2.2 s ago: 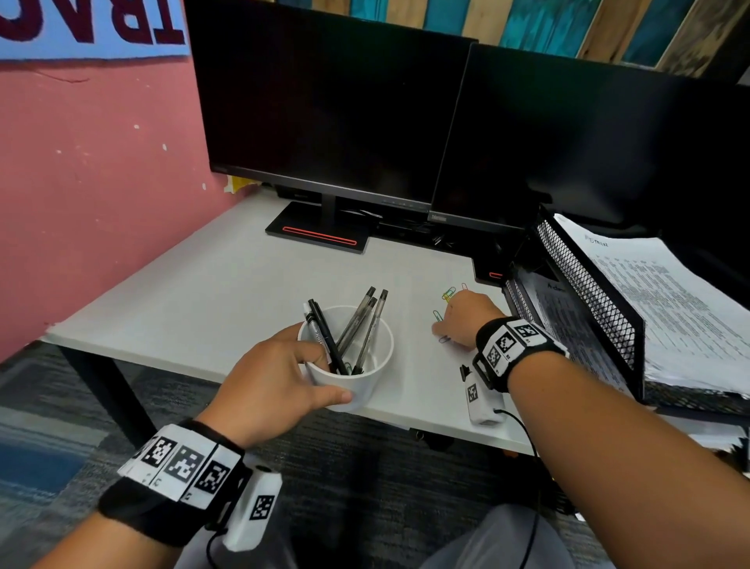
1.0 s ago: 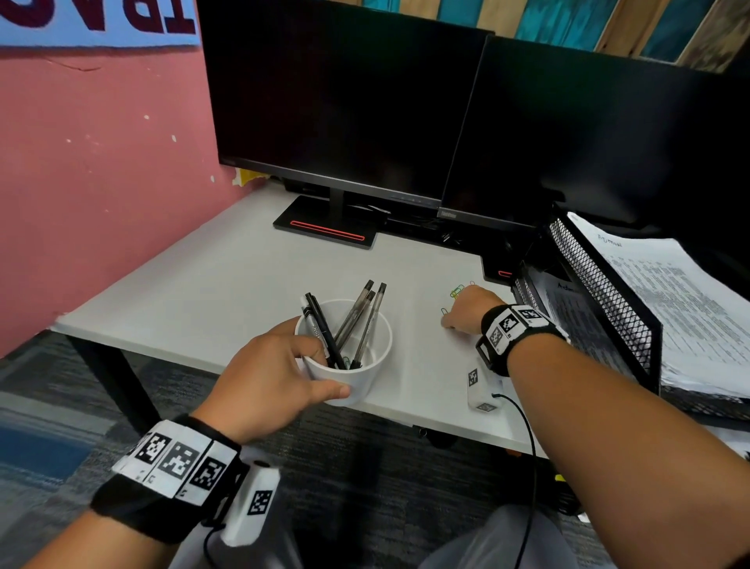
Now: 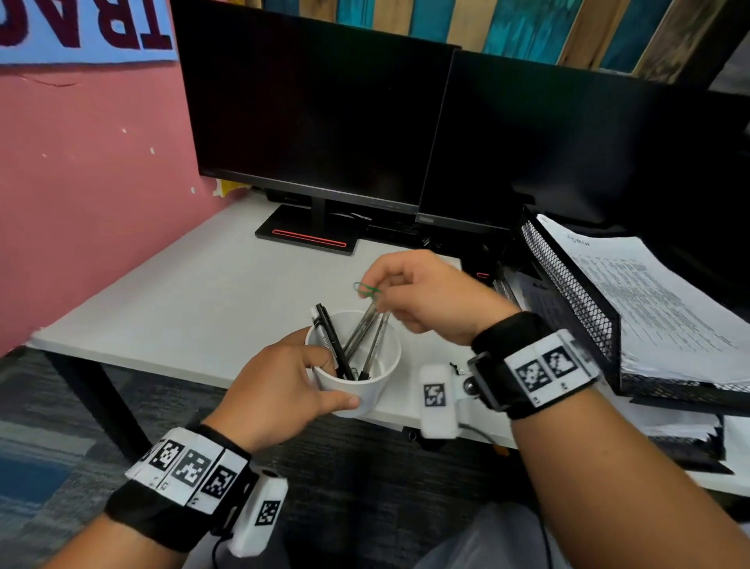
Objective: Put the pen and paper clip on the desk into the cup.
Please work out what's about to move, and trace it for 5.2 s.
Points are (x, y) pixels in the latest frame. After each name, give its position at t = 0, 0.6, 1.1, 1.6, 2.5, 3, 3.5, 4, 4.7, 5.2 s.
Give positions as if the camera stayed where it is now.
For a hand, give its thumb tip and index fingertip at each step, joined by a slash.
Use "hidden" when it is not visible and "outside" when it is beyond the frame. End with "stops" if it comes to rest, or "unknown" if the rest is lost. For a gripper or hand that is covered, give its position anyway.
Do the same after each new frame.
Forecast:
white plastic cup with pens: (353, 363) (340, 358) (329, 359) (343, 365) (349, 369) (357, 372) (368, 373) (356, 362) (340, 356) (357, 364)
black binder clip: (453, 370) (453, 370) (453, 370) (453, 370) (466, 381) (425, 352) (373, 314) hidden hidden hidden
left hand: (359, 404)/(338, 392) (347, 397)/(324, 388) (336, 401)/(316, 388) (347, 407)/(324, 396) (356, 410)/(330, 400) (362, 412)/(338, 400) (375, 411)/(350, 399) (361, 401)/(340, 391) (345, 397)/(326, 382) (360, 407)/(340, 394)
right hand: (382, 303)/(364, 297) (438, 263)/(424, 265) (458, 325)/(450, 326) (455, 312)/(448, 309) (458, 377)/(469, 369) (477, 381)/(477, 375) (367, 324)/(371, 313) (443, 274)/(431, 266) (454, 329)/(471, 319) (456, 314)/(444, 306)

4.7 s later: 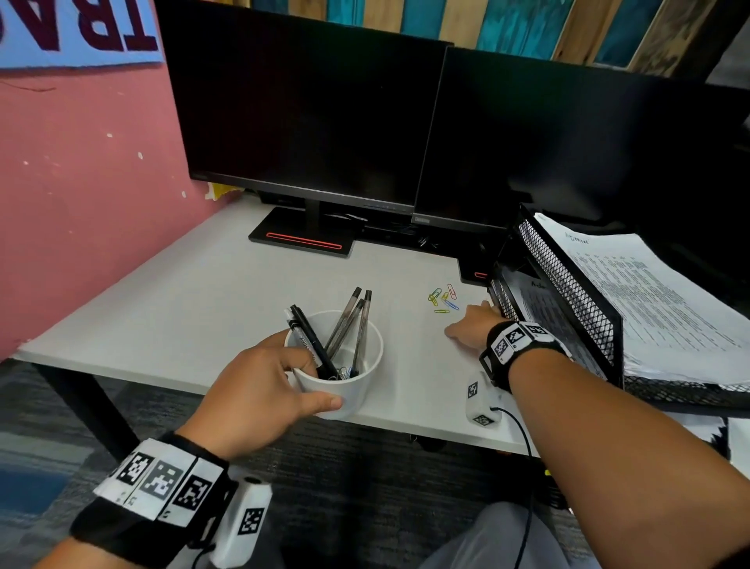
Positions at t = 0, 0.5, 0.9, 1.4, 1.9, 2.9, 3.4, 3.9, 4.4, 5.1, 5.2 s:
white plastic cup with pens: (335, 364) (353, 372) (350, 371) (352, 374) (346, 373) (360, 378) (350, 374) (348, 369) (329, 363) (348, 374) (349, 376)
small black binder clip: (495, 321) (495, 321) (453, 336) (462, 316) hidden hidden hidden hidden hidden hidden hidden
yellow paper clip: (437, 337) (437, 337) (437, 337) (437, 337) (430, 334) (349, 371) (345, 384) (342, 379) (323, 373) (343, 384) (345, 386)
yellow-green paper clip: (441, 311) (441, 311) (441, 311) (441, 311) (441, 311) (441, 311) (441, 311) hidden hidden hidden (424, 319)
left hand: (341, 406)/(321, 392) (357, 416)/(336, 403) (355, 415)/(334, 403) (358, 417)/(339, 403) (352, 417)/(329, 404) (364, 418)/(343, 403) (356, 416)/(335, 401) (353, 410)/(336, 395) (335, 407)/(318, 392) (354, 418)/(338, 398) (356, 418)/(340, 400)
right hand: (452, 331)/(470, 320) (454, 316)/(442, 308) (461, 337)/(452, 333) (461, 307)/(461, 309) (437, 335)/(440, 332) (362, 336)/(359, 332) (456, 343)/(447, 332) (442, 331)/(439, 331) (444, 310)/(448, 308) (441, 349)/(454, 345) (432, 327)/(441, 327)

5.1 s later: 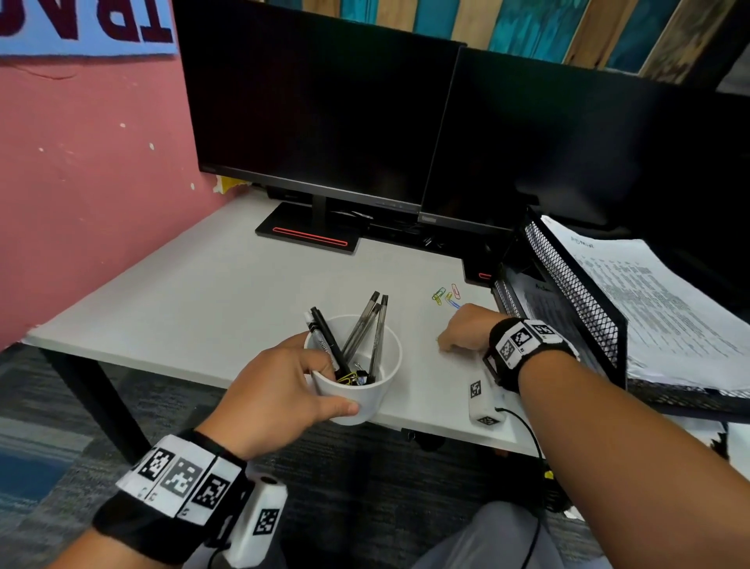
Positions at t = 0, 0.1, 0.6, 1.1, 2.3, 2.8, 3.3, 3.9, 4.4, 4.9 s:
white plastic cup with pens: (354, 368) (355, 370) (370, 376) (354, 360) (353, 365) (363, 372) (374, 370) (362, 351) (348, 347) (357, 355)
yellow paper clip: (348, 378) (350, 380) (365, 381) (348, 370) hidden hidden hidden hidden hidden hidden
yellow-green paper clip: hidden (429, 317) (360, 368) hidden hidden hidden hidden hidden hidden hidden
blue paper clip: (455, 304) (455, 304) (455, 304) (455, 304) hidden hidden (391, 307) hidden hidden hidden
red paper clip: (455, 291) (455, 291) (455, 291) hidden (439, 325) (445, 333) hidden hidden hidden hidden
left hand: (358, 411)/(344, 391) (360, 412)/(345, 394) (373, 414)/(352, 398) (357, 403)/(339, 389) (358, 405)/(337, 391) (366, 412)/(344, 398) (380, 410)/(362, 392) (368, 393)/(354, 374) (355, 389)/(338, 376) (362, 397)/(342, 386)
right hand: (445, 348)/(457, 344) (437, 325)/(446, 325) (365, 349)/(362, 345) (439, 268)/(436, 266) (447, 338)/(451, 329) (451, 346)/(451, 346) (399, 318)/(401, 313) (456, 282)/(450, 284) (454, 307)/(457, 310) (458, 317)/(452, 317)

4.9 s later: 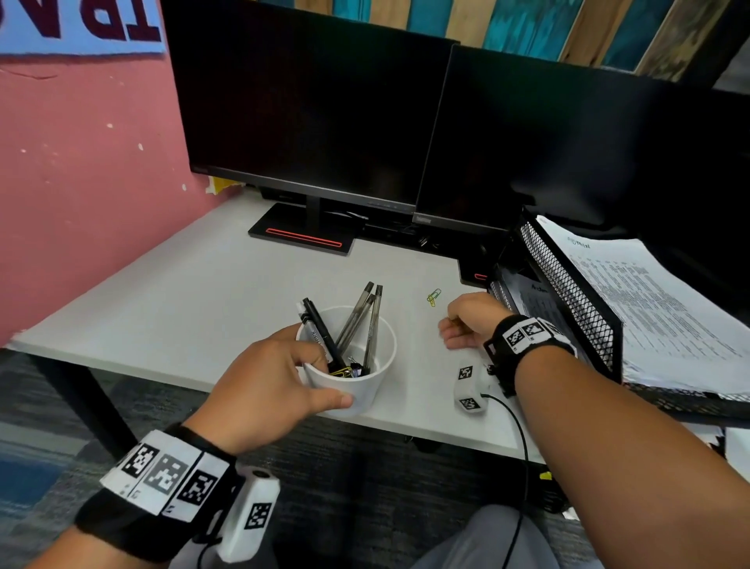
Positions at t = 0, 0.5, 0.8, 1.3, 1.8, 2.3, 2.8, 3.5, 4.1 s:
white plastic cup with pens: (347, 360) (347, 360) (342, 358) (337, 345) (354, 352) (363, 364) (342, 356) (327, 347) (361, 371)
green paper clip: (434, 294) (434, 294) (434, 294) (434, 294) (412, 304) (378, 319) hidden hidden hidden
left hand: (353, 403)/(331, 392) (352, 404)/(332, 390) (348, 401)/(332, 384) (341, 386)/(325, 370) (358, 396)/(343, 381) (369, 404)/(349, 390) (347, 395)/(326, 385) (334, 387)/(309, 378) (365, 415)/(338, 405)
right hand: (453, 319)/(446, 319) (456, 311)/(451, 312) (458, 297)/(458, 295) (451, 297)/(436, 284) (443, 314)/(451, 320) (377, 303)/(381, 307) (398, 263)/(391, 269) (428, 307)/(422, 316) (449, 335)/(440, 333)

